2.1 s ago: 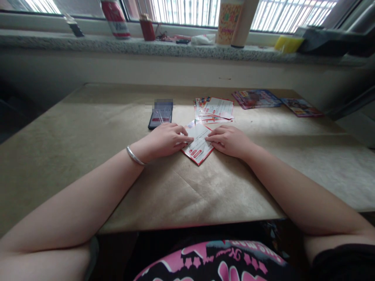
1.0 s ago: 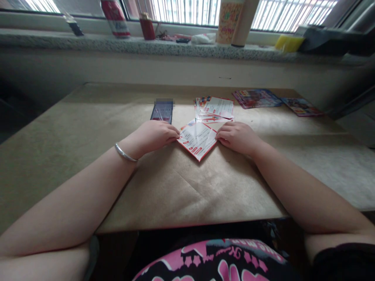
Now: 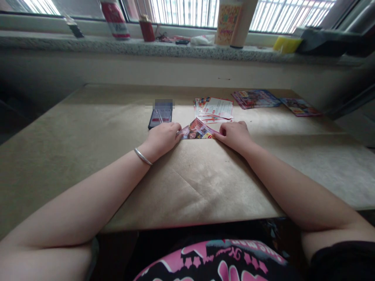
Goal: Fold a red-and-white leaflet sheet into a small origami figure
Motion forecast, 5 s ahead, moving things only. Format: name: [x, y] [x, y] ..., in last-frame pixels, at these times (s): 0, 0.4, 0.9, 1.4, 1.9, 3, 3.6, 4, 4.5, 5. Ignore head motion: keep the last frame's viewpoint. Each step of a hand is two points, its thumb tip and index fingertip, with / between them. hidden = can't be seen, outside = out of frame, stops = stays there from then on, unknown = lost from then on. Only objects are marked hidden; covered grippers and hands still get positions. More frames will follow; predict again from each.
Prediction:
left hand: [182, 134]/[179, 132] [180, 132]/[178, 131] [184, 140]/[186, 140] [191, 159]/[199, 145] [192, 151]/[192, 150] [188, 136]/[186, 138] [187, 135]/[184, 138] [192, 144]/[193, 141] [191, 141]/[194, 140] [191, 140]/[194, 137]
right hand: [212, 133]/[221, 137] [218, 135]/[221, 136] [215, 142]/[215, 144] [213, 143]/[213, 143] [213, 144]/[212, 146] [209, 145]/[207, 143] [207, 142]/[201, 141] [208, 141]/[201, 141] [208, 142]/[203, 141] [209, 140]/[204, 139]

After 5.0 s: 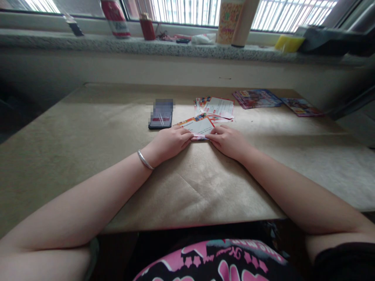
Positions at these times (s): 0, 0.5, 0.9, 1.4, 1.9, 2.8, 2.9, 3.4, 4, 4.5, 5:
left hand: [193, 140]/[195, 136] [192, 140]/[194, 138] [192, 140]/[194, 139] [193, 142]/[196, 136] [194, 142]/[197, 136] [200, 147]/[203, 138] [201, 148]/[203, 137] [201, 147]/[205, 137] [201, 148]/[204, 138] [202, 147]/[205, 138] [203, 150]/[208, 137]
right hand: [210, 140]/[205, 139] [210, 139]/[205, 138] [211, 139]/[205, 138] [211, 139]/[206, 138] [213, 139]/[209, 139] [219, 139]/[214, 141] [219, 139]/[214, 141] [224, 140]/[219, 142] [231, 140]/[226, 143] [218, 140]/[212, 142] [214, 141]/[210, 142]

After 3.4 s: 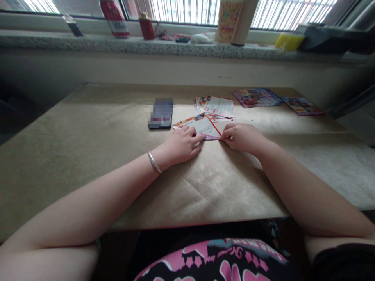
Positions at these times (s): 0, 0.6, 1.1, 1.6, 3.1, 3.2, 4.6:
left hand: [201, 147]/[205, 137] [201, 147]/[204, 137] [202, 147]/[205, 137] [203, 150]/[208, 137] [189, 144]/[195, 143] [186, 143]/[193, 143] [189, 144]/[197, 143]
right hand: [224, 139]/[219, 142] [231, 139]/[226, 142] [218, 139]/[212, 141] [214, 140]/[210, 142] [214, 140]/[210, 142] [214, 141]/[210, 142] [208, 142]/[200, 142]

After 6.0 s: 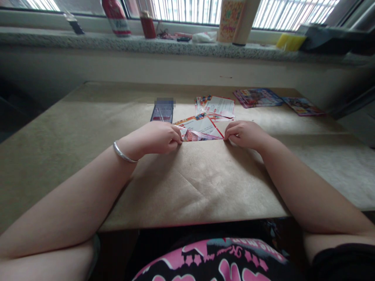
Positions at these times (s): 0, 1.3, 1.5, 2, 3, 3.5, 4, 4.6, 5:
red-and-white leaflet sheet: [201, 130] [202, 132] [202, 134] [203, 138] [210, 133] stops
left hand: [175, 142]/[179, 147] [198, 141]/[198, 132] [198, 142]/[198, 134] [197, 149]/[200, 133] [196, 148]/[202, 141] [195, 148]/[202, 135] [193, 146]/[203, 138] [195, 152]/[208, 140] [194, 151]/[207, 141]
right hand: [230, 136]/[226, 142] [214, 146]/[202, 147] [218, 142]/[206, 140] [219, 143]/[209, 143] [213, 144]/[217, 146] [217, 135]/[214, 133] [218, 134]/[223, 138] [209, 137]/[206, 135] [212, 135]/[213, 135]

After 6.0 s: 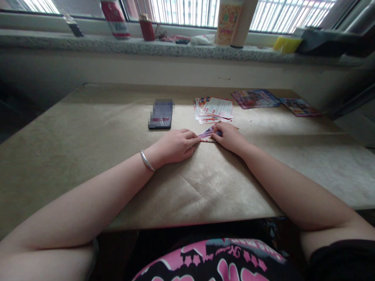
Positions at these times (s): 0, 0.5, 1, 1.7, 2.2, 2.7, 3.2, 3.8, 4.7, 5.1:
left hand: [194, 148]/[201, 141] [195, 149]/[205, 140] [196, 150]/[206, 140] [198, 149]/[204, 141] [200, 146]/[204, 141] [196, 144]/[198, 143] [194, 144]/[202, 140] [197, 145]/[205, 141] [194, 144]/[198, 143] [190, 141]/[193, 140]

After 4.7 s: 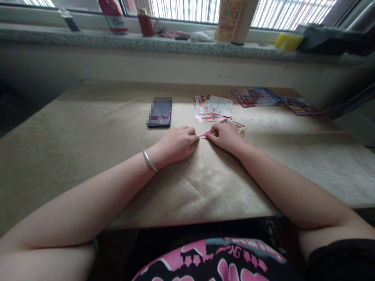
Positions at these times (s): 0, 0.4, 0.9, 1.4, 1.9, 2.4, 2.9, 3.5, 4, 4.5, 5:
red-and-white leaflet sheet: [211, 132] [211, 131] [213, 131] [215, 130] [211, 130] [212, 124] stops
left hand: [194, 143]/[198, 141] [189, 139]/[193, 139] [200, 145]/[203, 140] [202, 149]/[204, 138] [202, 149]/[204, 138] [201, 145]/[205, 139] stops
right hand: [207, 134]/[210, 136] [207, 135]/[210, 136] [212, 132]/[216, 134] [216, 132]/[219, 133] [210, 139]/[211, 138] [212, 135]/[207, 137] [211, 138]/[204, 139] [220, 134]/[214, 136] [225, 134]/[217, 134] [228, 133]/[222, 133] [235, 132]/[227, 132]

